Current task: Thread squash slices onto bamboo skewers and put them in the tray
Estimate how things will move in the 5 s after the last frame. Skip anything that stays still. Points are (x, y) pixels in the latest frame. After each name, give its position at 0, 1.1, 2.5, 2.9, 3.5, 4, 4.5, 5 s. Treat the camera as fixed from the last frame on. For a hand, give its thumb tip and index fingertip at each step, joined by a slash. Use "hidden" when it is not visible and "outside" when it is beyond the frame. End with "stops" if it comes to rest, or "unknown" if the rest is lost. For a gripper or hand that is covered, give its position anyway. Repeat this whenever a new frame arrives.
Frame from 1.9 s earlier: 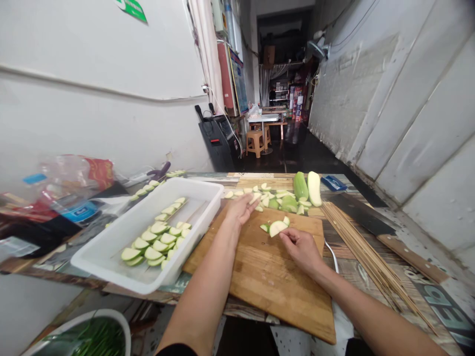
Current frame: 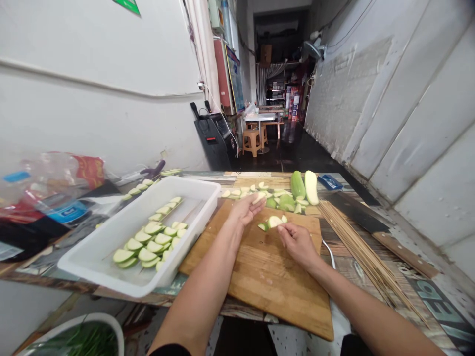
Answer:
bamboo skewer with squash slices: (275, 222) (281, 214) (281, 218) (271, 228) stops
half-moon squash slice: (259, 197) (275, 206) (277, 209) (266, 221) stops
half-moon squash slice: hidden hidden (258, 196) (243, 194) (245, 197) stops
left hand: (258, 195)/(256, 195) (274, 202)/(273, 202) (262, 202)/(259, 197) (243, 197)/(242, 192) (243, 196)/(244, 195) stops
right hand: (280, 227)/(278, 237) (286, 221)/(284, 229) (288, 228)/(284, 234) (280, 238)/(276, 244) stops

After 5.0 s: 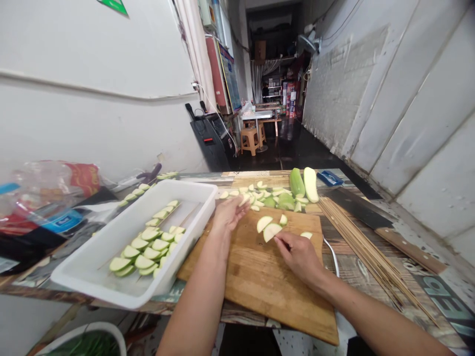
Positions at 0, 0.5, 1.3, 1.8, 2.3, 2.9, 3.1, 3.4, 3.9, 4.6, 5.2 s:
bamboo skewer with squash slices: (269, 229) (270, 229) (260, 224) (262, 222) (263, 221) (267, 216) (277, 209) (298, 197) (293, 202) (271, 217) (277, 215)
half-moon squash slice: (263, 222) (264, 221) (255, 217) (257, 215) (258, 213) (262, 209) (273, 201) (298, 190) (292, 195) (266, 209) (273, 208)
half-moon squash slice: (244, 199) (246, 197) (241, 195) (243, 197) (248, 199) (257, 202) (270, 194) (297, 183) (291, 186) (261, 202) (269, 201)
left hand: (243, 197)/(242, 196) (245, 195)/(245, 197) (239, 194)/(238, 195) (241, 195)/(242, 196) (245, 197)/(245, 197) (257, 200)/(256, 200) (247, 196)/(248, 196) (244, 204)/(244, 198) (247, 209)/(246, 201) (255, 198)/(255, 197) (256, 205)/(254, 207)
right hand: (278, 240)/(275, 246) (278, 239)/(275, 246) (268, 232)/(268, 242) (269, 231)/(270, 240) (270, 228)/(270, 237) (272, 225)/(272, 233) (282, 216)/(280, 225) (302, 207)/(297, 215) (297, 210)/(291, 218) (278, 227)/(275, 233) (282, 222)/(280, 229)

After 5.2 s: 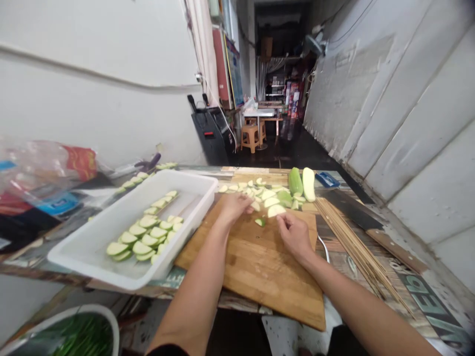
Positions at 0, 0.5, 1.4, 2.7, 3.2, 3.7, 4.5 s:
bamboo skewer with squash slices: (275, 209) (263, 213) (262, 216) (264, 216) (264, 215) (266, 212) (268, 210)
half-moon squash slice: (272, 202) (259, 207) (257, 211) (259, 211) (260, 209) (262, 207) (263, 205)
half-moon squash slice: (268, 195) (254, 199) (253, 204) (255, 204) (255, 202) (257, 200) (257, 198)
half-moon squash slice: (249, 195) (241, 189) (240, 187) (246, 190) (249, 191) stops
left hand: (255, 199)/(252, 200) (241, 189)/(240, 189) (237, 188)/(236, 187) (244, 190)/(243, 188) (247, 192)/(246, 189) (252, 192)/(250, 191) (256, 192)/(254, 192)
right hand: (279, 216)/(276, 223) (271, 223)/(268, 227) (270, 226)/(269, 232) (270, 224)/(268, 231) (271, 222)/(270, 231) (273, 222)/(272, 229) (273, 221)/(268, 222)

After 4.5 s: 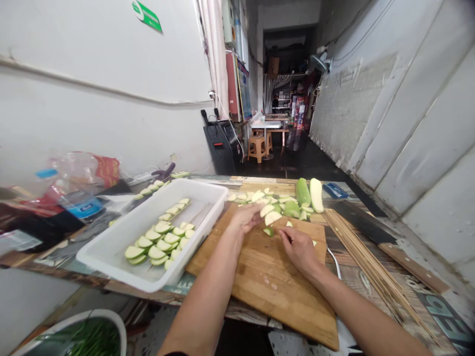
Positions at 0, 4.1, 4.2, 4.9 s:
bamboo skewer with squash slices: (278, 222) (175, 212) stops
bamboo skewer: hidden (355, 223) (356, 223) (323, 203)
left hand: (265, 204)/(264, 204) (265, 214)/(260, 213) (267, 215)/(262, 215) unknown
right hand: (283, 233)/(278, 234) (371, 248)/(372, 245) (371, 246)/(373, 244) (326, 219)/(323, 220)

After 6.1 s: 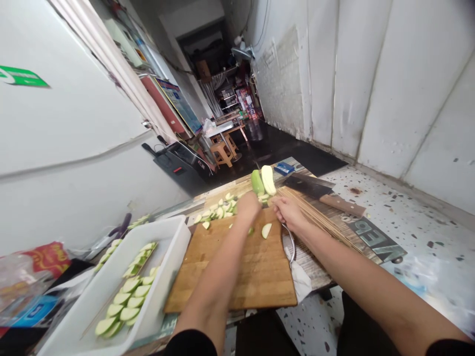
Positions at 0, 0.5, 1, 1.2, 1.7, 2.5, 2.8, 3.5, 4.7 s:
bamboo skewer: (266, 184) (265, 200) (249, 222) (241, 220) (240, 223) (243, 221) stops
half-moon squash slice: hidden (260, 209) (231, 207) (228, 207) (228, 208) (232, 208) (233, 208) (234, 209) (238, 209)
left hand: (258, 203)/(255, 203) (261, 214)/(260, 206) (233, 207)/(230, 206) (228, 206)/(226, 206) (226, 207)/(226, 206) (230, 207)/(230, 207) (231, 208)/(230, 207) (232, 208)/(232, 207) (236, 209)/(235, 207)
right hand: (273, 200)/(273, 202) (265, 204)/(270, 208) (254, 220)/(250, 221) (251, 223)/(246, 216) (249, 232)/(245, 232) (249, 229)/(246, 225) (249, 229)/(247, 226) (250, 227)/(249, 232) (249, 225)/(248, 231)

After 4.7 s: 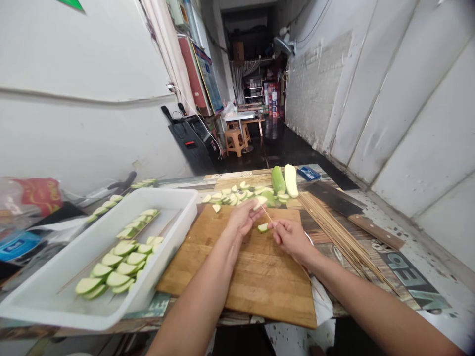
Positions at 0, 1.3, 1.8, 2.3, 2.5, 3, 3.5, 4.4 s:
bamboo skewer: (269, 217) (269, 216) (268, 217) (269, 216) (268, 215) (272, 212) (273, 208) (268, 217)
half-moon squash slice: (260, 202) (259, 201) (258, 202) (260, 202) (260, 202) (265, 199) (269, 197) (258, 204)
left hand: (258, 201)/(258, 199) (256, 199)/(257, 199) (255, 200)/(256, 198) (257, 201)/(257, 200) (258, 201)/(258, 201) (263, 200)/(263, 195) (264, 197)/(267, 193) (255, 197)/(255, 196)
right hand: (273, 223)/(268, 229) (273, 222)/(266, 226) (273, 226)/(265, 222) (275, 222)/(267, 223) (274, 220)/(270, 229) (275, 215)/(269, 216) (278, 216)/(273, 211) (274, 224)/(267, 227)

